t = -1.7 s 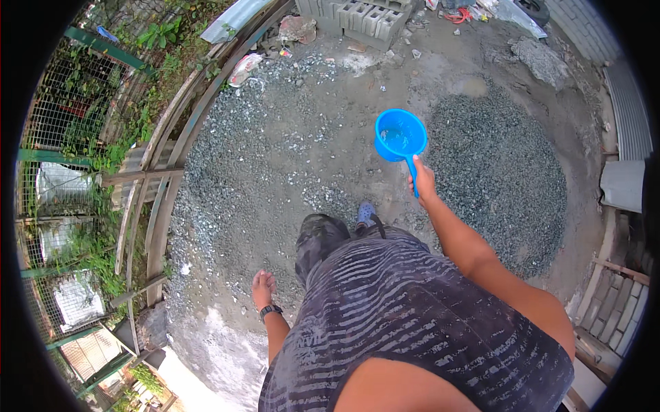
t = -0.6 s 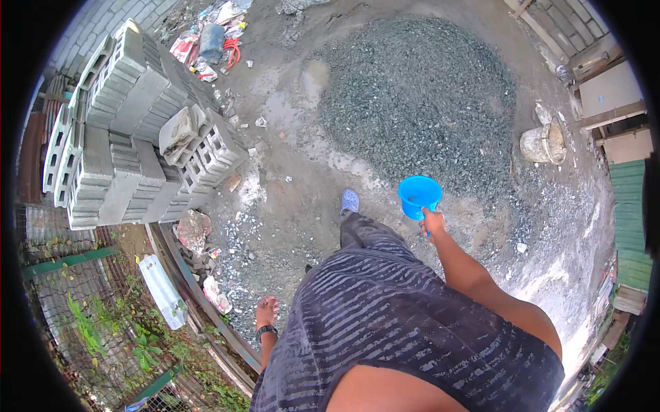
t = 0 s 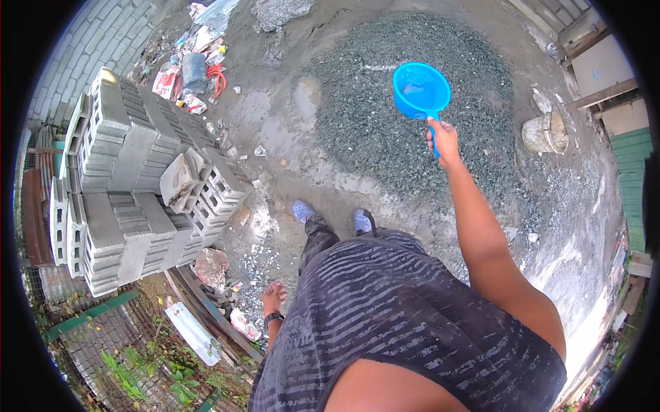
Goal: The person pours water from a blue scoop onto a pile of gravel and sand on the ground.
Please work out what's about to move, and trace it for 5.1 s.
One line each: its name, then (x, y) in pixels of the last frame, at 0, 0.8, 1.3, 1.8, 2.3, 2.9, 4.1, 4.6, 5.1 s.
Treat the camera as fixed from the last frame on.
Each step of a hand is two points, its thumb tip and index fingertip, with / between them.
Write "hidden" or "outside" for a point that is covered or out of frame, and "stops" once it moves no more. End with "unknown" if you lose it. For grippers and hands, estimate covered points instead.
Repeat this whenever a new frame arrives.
blue plastic scoop: (422, 93) (404, 146) (409, 113) (411, 195) (404, 132) (412, 200) (407, 188) (409, 150) (431, 215)
left hand: (277, 284)/(278, 282) (252, 258)/(254, 257) (282, 299)/(283, 298) (266, 278)/(269, 277) (281, 296)/(279, 293) (269, 283)/(271, 282) (273, 285)/(275, 285) (277, 290)/(279, 289) (270, 279)/(273, 279)
right hand: (430, 120)/(431, 129) (410, 159)/(411, 167) (420, 137)/(421, 145) (416, 200)/(418, 206) (416, 154)/(416, 159) (414, 203)/(415, 206) (413, 193)/(413, 195) (420, 169)/(418, 173) (433, 218)/(432, 219)

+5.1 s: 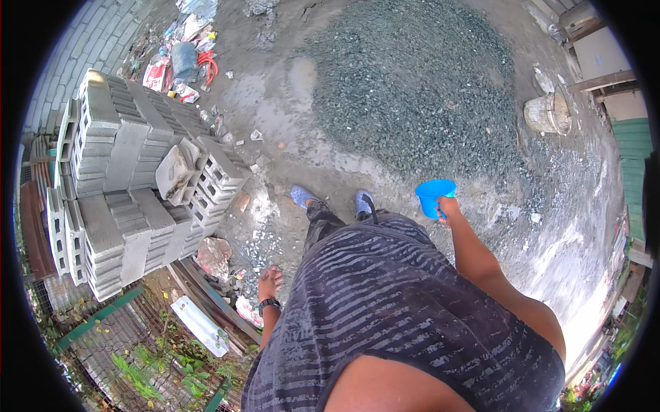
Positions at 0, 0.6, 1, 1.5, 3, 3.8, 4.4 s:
blue plastic scoop: (435, 197) (437, 163) (450, 185) (451, 157) (439, 164) (406, 297) (361, 355)
left hand: (273, 267)/(276, 267) (277, 273)/(279, 272) (277, 270)/(279, 269) (283, 254)/(284, 254) (243, 205)/(245, 207) (301, 152)/(303, 148) (292, 254)/(292, 238)
right hand: (437, 200)/(437, 201) (444, 174)/(443, 179) (451, 185)/(451, 187) (457, 175)/(455, 176) (419, 202)/(429, 190) (373, 313)/(386, 307) (347, 353)/(349, 350)

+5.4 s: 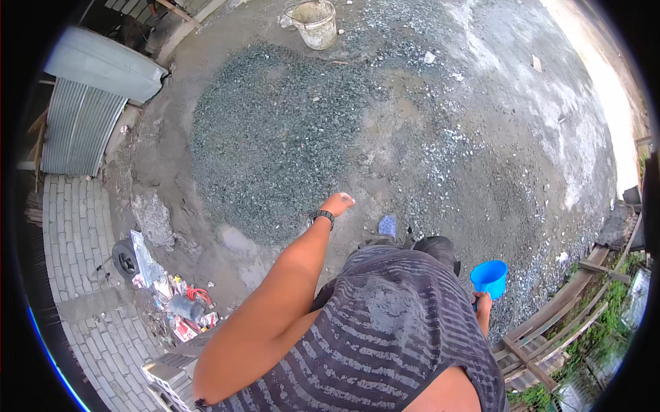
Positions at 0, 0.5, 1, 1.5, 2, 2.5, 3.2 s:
blue plastic scoop: (490, 280) (503, 213) (521, 76) (495, 71) (471, 53) (472, 54) (460, 55)
left hand: (355, 203)/(351, 201) (366, 181)/(359, 182) (403, 163)/(395, 167) (388, 145)/(387, 153) (362, 108)/(361, 114) (367, 113)/(368, 119) (373, 119)/(374, 126)
right hand: (477, 293)/(477, 290) (497, 221)/(495, 220) (521, 87)/(522, 90) (500, 74)/(502, 77) (479, 59)/(481, 61) (476, 58)/(478, 61) (466, 58)/(469, 61)

